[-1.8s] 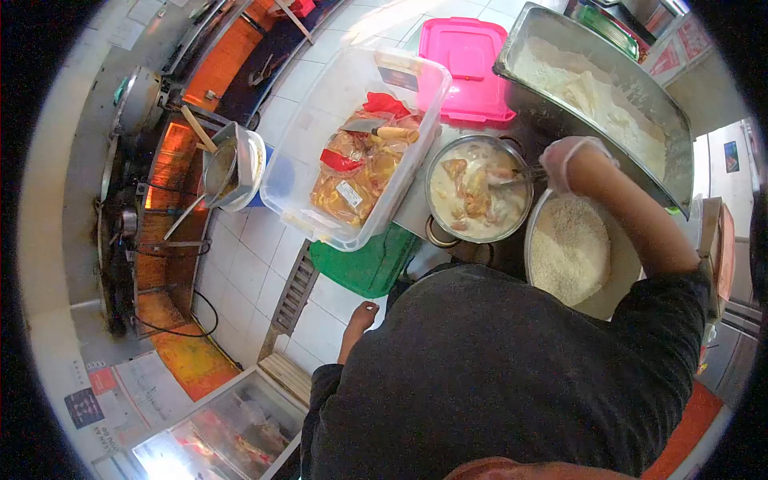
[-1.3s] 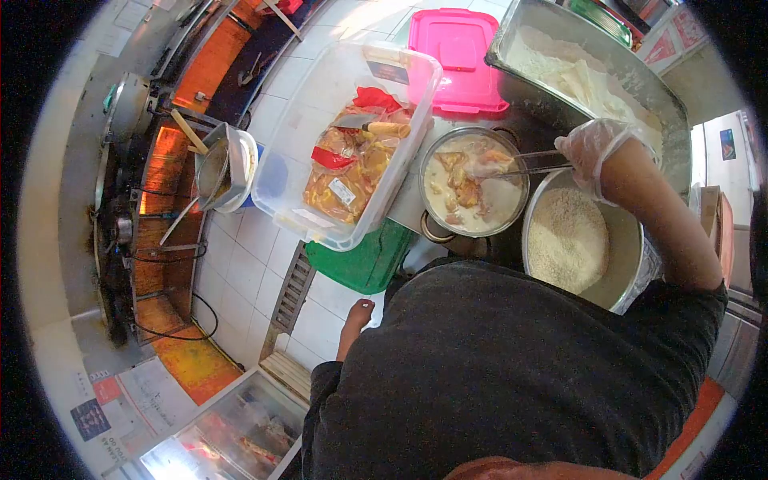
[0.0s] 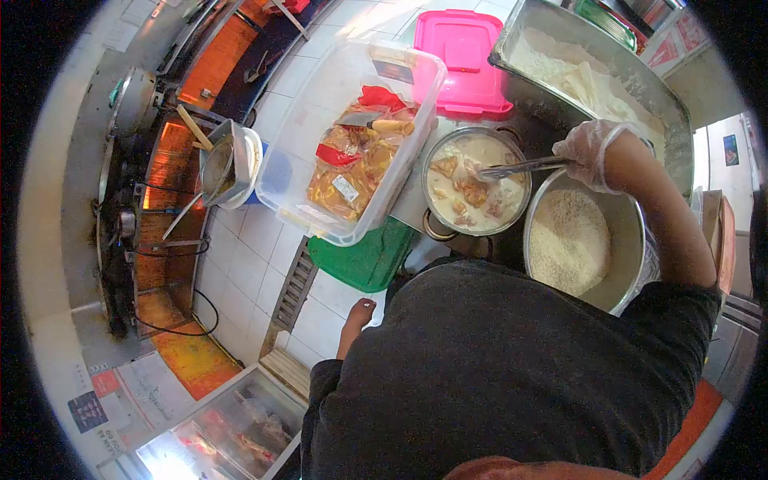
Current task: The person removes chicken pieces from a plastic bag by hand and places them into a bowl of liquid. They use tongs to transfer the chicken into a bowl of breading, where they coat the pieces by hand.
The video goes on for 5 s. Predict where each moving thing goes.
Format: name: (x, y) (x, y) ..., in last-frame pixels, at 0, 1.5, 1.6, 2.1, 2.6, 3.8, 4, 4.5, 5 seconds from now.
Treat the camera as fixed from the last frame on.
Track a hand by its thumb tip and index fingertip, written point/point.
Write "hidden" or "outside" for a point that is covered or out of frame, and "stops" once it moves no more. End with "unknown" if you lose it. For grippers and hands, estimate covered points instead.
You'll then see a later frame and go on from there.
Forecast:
metal tongs: (530, 166) (525, 172) (528, 169) (492, 174) (528, 165) (529, 171) (512, 166) (526, 166) (532, 184)
right hand: (579, 168)/(570, 155) (572, 176)/(570, 164) (567, 165)/(563, 148) (523, 171)/(523, 166) (568, 163)/(568, 156) (567, 172)/(565, 162) (547, 168)/(548, 162) (562, 174)/(559, 164) (566, 172)/(558, 161)

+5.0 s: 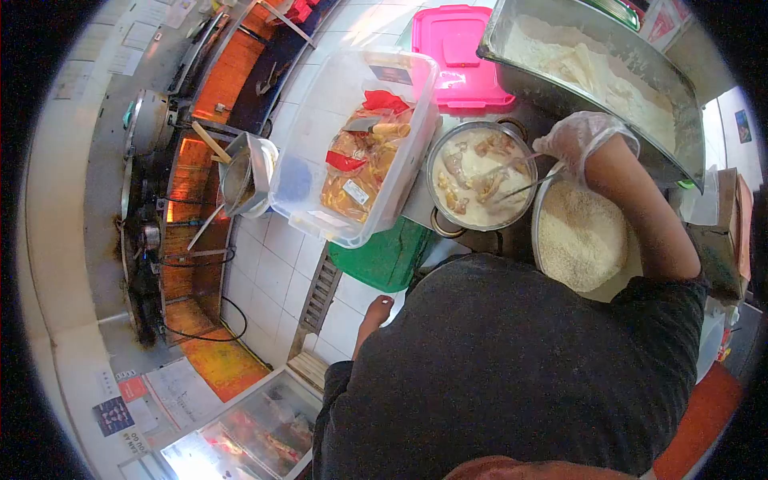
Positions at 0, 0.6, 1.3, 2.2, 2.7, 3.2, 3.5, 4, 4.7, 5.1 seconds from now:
metal tongs: (530, 175) (519, 174) (524, 159) (535, 201) (555, 211) (557, 211) (553, 212) (612, 257) (550, 208) (549, 202)
chicken piece: hidden hidden (474, 166) (494, 181) (519, 175) (520, 171) (514, 175) (591, 216) (591, 268) (591, 268)
left hand: (393, 301)/(390, 299) (393, 301)/(391, 300) (392, 300)/(390, 299) (374, 294)/(373, 291) (364, 310)/(363, 309) (367, 321)/(366, 320) (372, 319)/(371, 318) (404, 307)/(402, 304) (418, 308)/(415, 304) (400, 288)/(397, 284)
right hand: (564, 159)/(556, 148) (556, 166)/(551, 163) (568, 180)/(557, 163) (546, 258)/(553, 245) (546, 269)/(557, 261) (540, 271)/(558, 255) (541, 276)/(554, 263) (616, 317)/(618, 307) (600, 259)/(604, 237) (505, 210)/(509, 203)

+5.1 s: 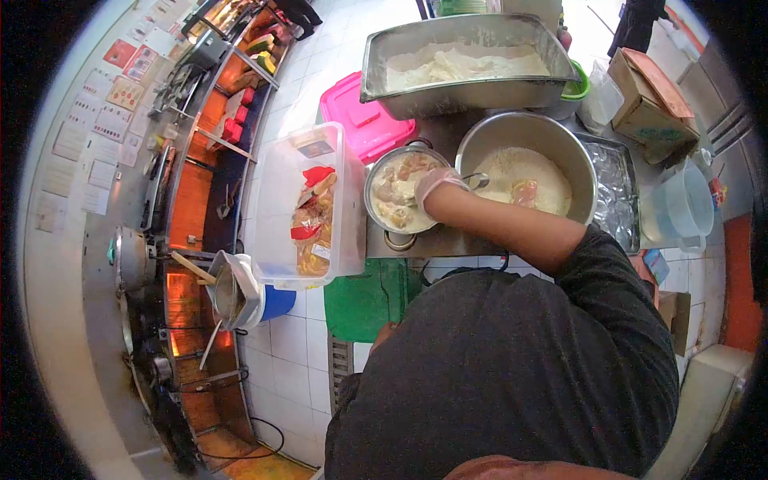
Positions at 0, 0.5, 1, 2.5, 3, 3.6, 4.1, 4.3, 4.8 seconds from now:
metal tongs: (470, 180) (437, 194) (461, 192) stops
chicken piece: (524, 193) (524, 193) (524, 193) (524, 193) (521, 169) stops
right hand: (429, 197)/(432, 192) (452, 199)/(453, 182) (542, 155)/(546, 151) (517, 179)/(518, 176) (522, 188)/(523, 162) (511, 176)/(515, 162) (503, 191)/(497, 183) (509, 176)/(510, 162) (518, 218)/(531, 204)

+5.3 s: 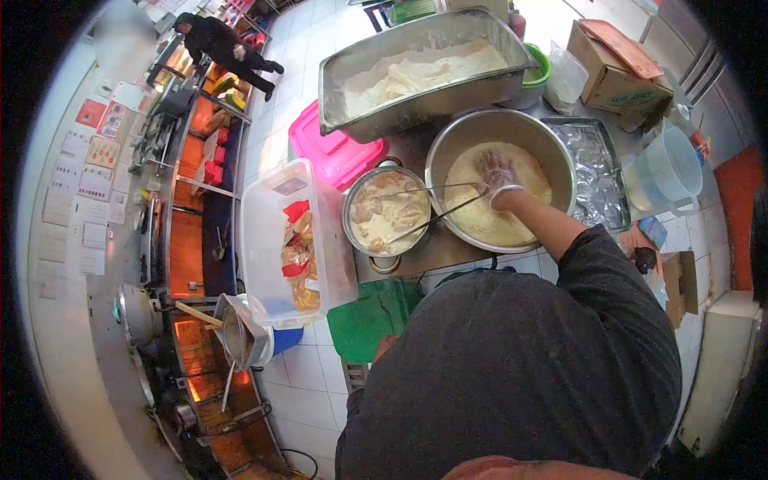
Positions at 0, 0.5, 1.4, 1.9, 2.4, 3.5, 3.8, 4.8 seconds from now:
metal tongs: (432, 206) (432, 206) (432, 206) (432, 206) (432, 206) (432, 206) (432, 206) (413, 206)
chicken piece: (494, 170) (503, 173) (507, 155) (533, 136) (577, 122) (565, 131) stops
left hand: (398, 335)/(396, 335) (402, 339)/(400, 339) (403, 337)/(400, 337) (403, 332)/(399, 332) (422, 327)/(419, 326) (433, 332)/(429, 332) (420, 334)/(414, 336) (394, 354)/(394, 354)
right hand: (479, 183)/(480, 158) (489, 173)/(491, 173) (504, 160)/(502, 147) (541, 127)/(537, 118) (575, 115)/(573, 111) (575, 113)/(576, 111) (496, 146)/(489, 135) (444, 225)/(458, 213)

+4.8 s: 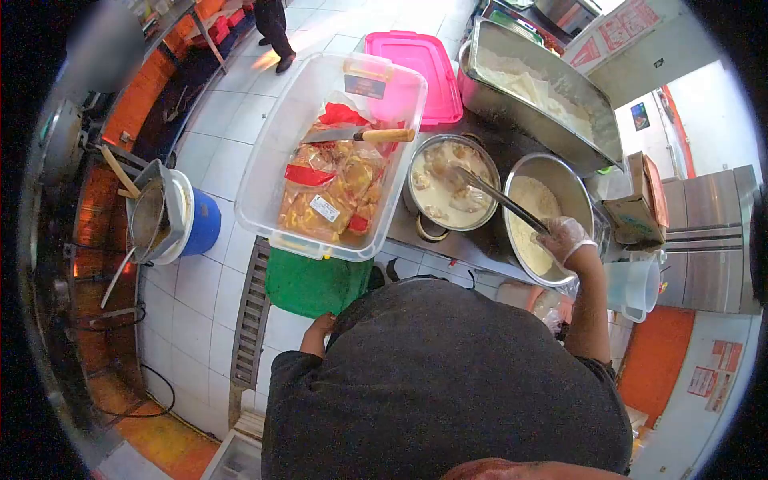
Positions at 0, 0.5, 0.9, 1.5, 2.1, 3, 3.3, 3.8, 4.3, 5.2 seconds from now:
metal tongs: (502, 199) (513, 201) (506, 195) (507, 209) (504, 200) (536, 198) (532, 203) (533, 207) (581, 246) (516, 213)
chicken piece: hidden hidden hidden (465, 180) (462, 182) (490, 161) (491, 163) (492, 172) (552, 218) hidden
left hand: (335, 318)/(333, 317) (338, 316)/(336, 316) (346, 316)/(341, 314) (344, 313)/(342, 306) (341, 313)/(339, 311) (349, 301)/(347, 301) (351, 294)/(349, 293) (347, 297)/(344, 295) stops
right hand: (540, 236)/(549, 234) (551, 238)/(553, 220) (537, 226)/(545, 223) (546, 241)/(549, 225) (536, 234)/(538, 233) (559, 241)/(563, 236) (552, 243)/(552, 236) (553, 251)/(552, 248) (595, 286)/(592, 279) (533, 235)/(540, 228)

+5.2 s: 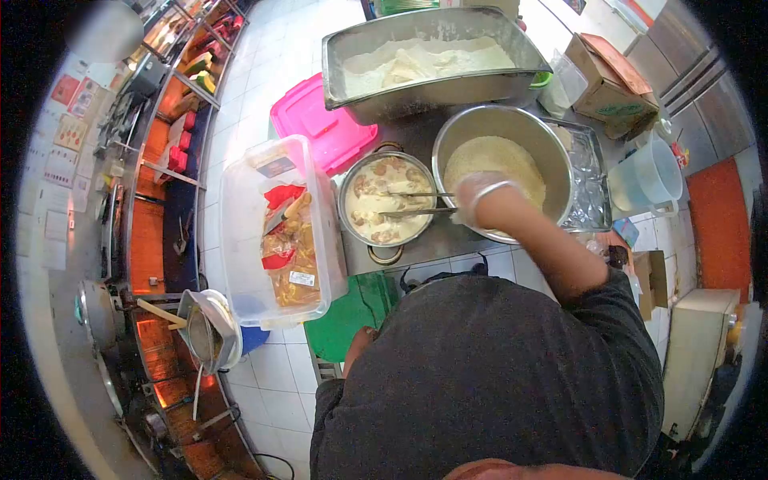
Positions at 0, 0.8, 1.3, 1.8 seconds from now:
metal tongs: (430, 204) (445, 219) stops
chicken piece: hidden (491, 195) (491, 195) (481, 182)
left hand: (376, 330)/(372, 328) (388, 345)/(383, 344) (394, 354)/(389, 354) (388, 328)/(383, 329)
right hand: (466, 212)/(476, 198) (459, 182)/(457, 154) (493, 168)/(491, 152) (464, 175)/(465, 158)

